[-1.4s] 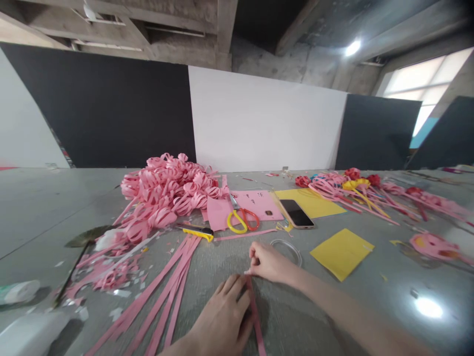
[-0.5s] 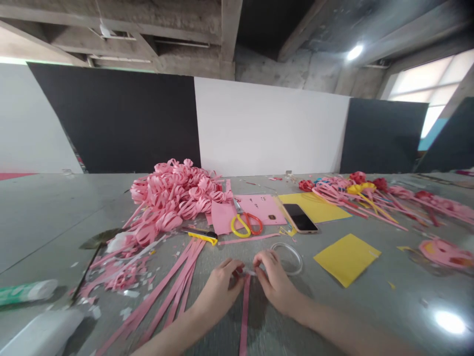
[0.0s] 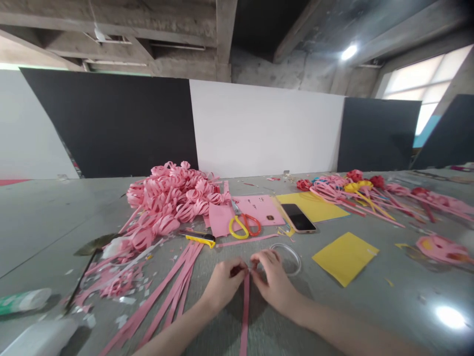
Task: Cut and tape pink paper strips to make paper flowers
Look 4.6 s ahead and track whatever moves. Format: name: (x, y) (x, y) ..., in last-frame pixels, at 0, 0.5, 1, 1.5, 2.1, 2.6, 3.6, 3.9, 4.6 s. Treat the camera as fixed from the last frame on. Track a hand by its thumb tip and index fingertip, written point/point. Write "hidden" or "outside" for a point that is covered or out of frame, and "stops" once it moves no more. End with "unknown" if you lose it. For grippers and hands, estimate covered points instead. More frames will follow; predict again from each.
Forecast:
pink paper strip: (245, 314) (248, 316) (245, 313) (255, 314) (247, 265) (250, 276) (247, 303) (244, 306) (240, 316)
thin roll of white tape: (284, 260) (283, 260) (280, 263) (279, 268) (285, 266) (285, 266) (281, 270) stops
left hand: (244, 271)/(247, 279) (243, 277)/(246, 284) (241, 264)/(239, 276) (246, 262)/(248, 265) (245, 270)/(241, 247) (242, 288)/(252, 262) (236, 266)/(244, 260) (242, 260)/(240, 270) (247, 276)/(248, 277)
right hand: (258, 271)/(251, 265) (256, 275)/(251, 279) (258, 285)/(252, 290) (253, 279)/(255, 273) (264, 253)/(264, 255) (265, 252)/(263, 259) (249, 292)/(250, 285) (247, 290)/(249, 285) (255, 267)/(250, 249)

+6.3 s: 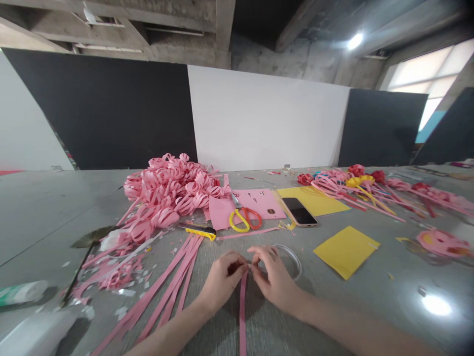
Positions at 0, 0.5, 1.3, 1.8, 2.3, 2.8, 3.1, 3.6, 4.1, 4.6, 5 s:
pink paper strip: (242, 311) (244, 311) (242, 312) (242, 313) (241, 313) (239, 306) (244, 306) (245, 306) (244, 294) (286, 213) (260, 233)
left hand: (245, 265)/(247, 272) (245, 265)/(247, 272) (241, 269)/(244, 276) (243, 271)/(244, 277) (244, 266)/(244, 274) (238, 254)/(234, 266) (241, 255)/(236, 269) (243, 257)/(240, 267) (226, 241)/(233, 234) (256, 185)/(260, 182) (241, 238)/(247, 236)
right hand: (258, 267)/(249, 254) (255, 264)/(252, 267) (255, 268)/(252, 272) (255, 272)/(253, 277) (254, 270)/(253, 278) (256, 277)/(251, 281) (249, 280)/(251, 274) (253, 280)/(253, 273) (256, 270)/(256, 269) (248, 294)/(245, 293) (246, 293)/(244, 292)

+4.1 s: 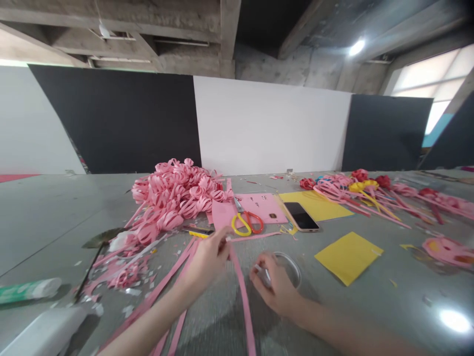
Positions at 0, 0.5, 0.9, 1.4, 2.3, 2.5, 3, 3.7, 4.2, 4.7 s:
pink paper strip: (245, 297) (285, 218) (261, 237) (257, 242) (245, 239) (246, 240) (252, 237) (251, 241) stops
pink paper strip: hidden hidden hidden hidden (187, 299) (187, 299) (187, 299) (187, 298) (185, 306) (201, 311)
left hand: (228, 244)/(235, 237) (256, 190)/(260, 187) (243, 241)/(249, 240) (223, 246)/(232, 242) (207, 237)/(214, 240) (219, 240)/(226, 242) (227, 232)/(229, 229) (197, 251)/(196, 254) (212, 266)/(208, 266) (206, 275)/(206, 278)
right hand: (257, 273)/(257, 272) (248, 297)/(246, 295) (247, 296)/(245, 294) (246, 297)/(245, 296) (247, 292)/(244, 288) (247, 291)/(245, 287) (246, 291)/(244, 286) (246, 292)/(243, 286) (248, 288)/(245, 284) (248, 288)/(246, 285)

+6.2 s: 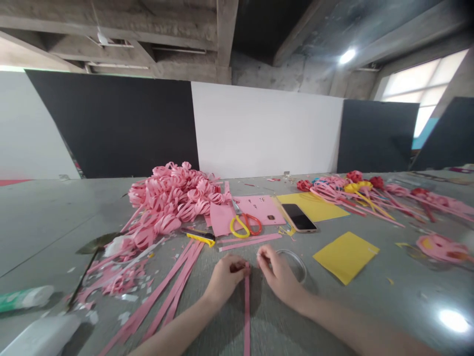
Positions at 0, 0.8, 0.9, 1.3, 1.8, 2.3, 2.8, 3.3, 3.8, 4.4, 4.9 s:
pink paper strip: (247, 311) (247, 311) (248, 312) (247, 313) (247, 313) (248, 313) (245, 314) (248, 312) (252, 316) (256, 316) (255, 313)
left hand: (250, 268)/(248, 271) (252, 268)/(257, 272) (252, 268)/(257, 274) (252, 270)/(256, 276) (252, 270)/(256, 277) (252, 270)/(255, 276) (249, 269)/(256, 275) (250, 268)/(256, 275) (248, 274)/(254, 280) (249, 270)/(251, 278) (244, 258)/(239, 267)
right hand: (261, 257)/(259, 261) (260, 264)/(255, 242) (260, 265)/(255, 242) (260, 265)/(255, 244) (260, 265)/(255, 245) (261, 267)/(253, 247) (261, 267)/(253, 250) (258, 265)/(255, 270) (259, 271)/(256, 279) (261, 271)/(259, 279) (264, 270)/(264, 279)

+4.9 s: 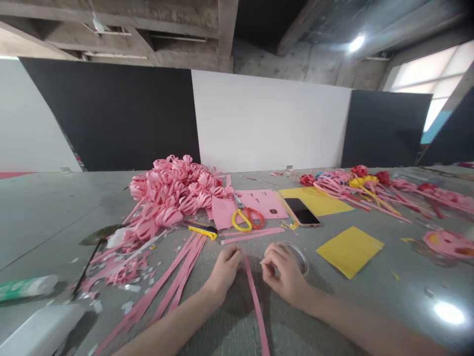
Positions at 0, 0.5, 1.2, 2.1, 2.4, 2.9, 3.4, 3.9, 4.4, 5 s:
pink paper strip: (257, 306) (260, 307) (262, 297) (265, 286) (266, 294) (261, 301) (253, 306) (252, 307) (252, 307) (257, 308)
left hand: (246, 252)/(241, 261) (254, 255)/(254, 265) (256, 256)/(254, 249) (252, 289)/(273, 276) (250, 254)/(248, 250) (253, 250)/(251, 259) (258, 260)/(256, 265) (259, 265)/(259, 267) (258, 264)/(259, 267) (255, 262)/(258, 267)
right hand: (266, 264)/(266, 272) (257, 277)/(261, 266) (262, 259)/(267, 254) (266, 251)/(271, 252) (260, 268)/(263, 265) (259, 272)/(258, 272) (262, 258)/(256, 239) (263, 260)/(255, 243) stops

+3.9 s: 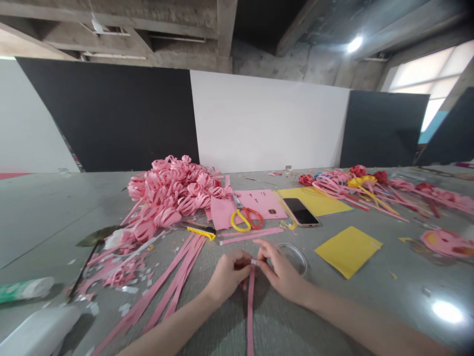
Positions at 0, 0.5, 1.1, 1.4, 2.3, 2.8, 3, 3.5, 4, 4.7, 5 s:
pink paper strip: (250, 308) (250, 308) (255, 308) (249, 308) (255, 310) (260, 279) (245, 236) (291, 168) (249, 247) (278, 241) (261, 245)
left hand: (257, 266)/(257, 268) (257, 265)/(257, 267) (253, 262)/(257, 268) (250, 261)/(254, 269) (254, 265)/(254, 273) (228, 230)/(228, 234) (222, 214)/(220, 216) (277, 182)/(286, 167) (243, 233)/(256, 221) (242, 236)/(256, 227) (226, 245)/(232, 247)
right hand: (261, 260)/(253, 244) (261, 259)/(253, 243) (262, 261)/(253, 245) (261, 263)/(253, 253) (264, 268)/(266, 276) (266, 267)/(266, 273) (263, 269)/(261, 274) (259, 274)/(258, 281) stops

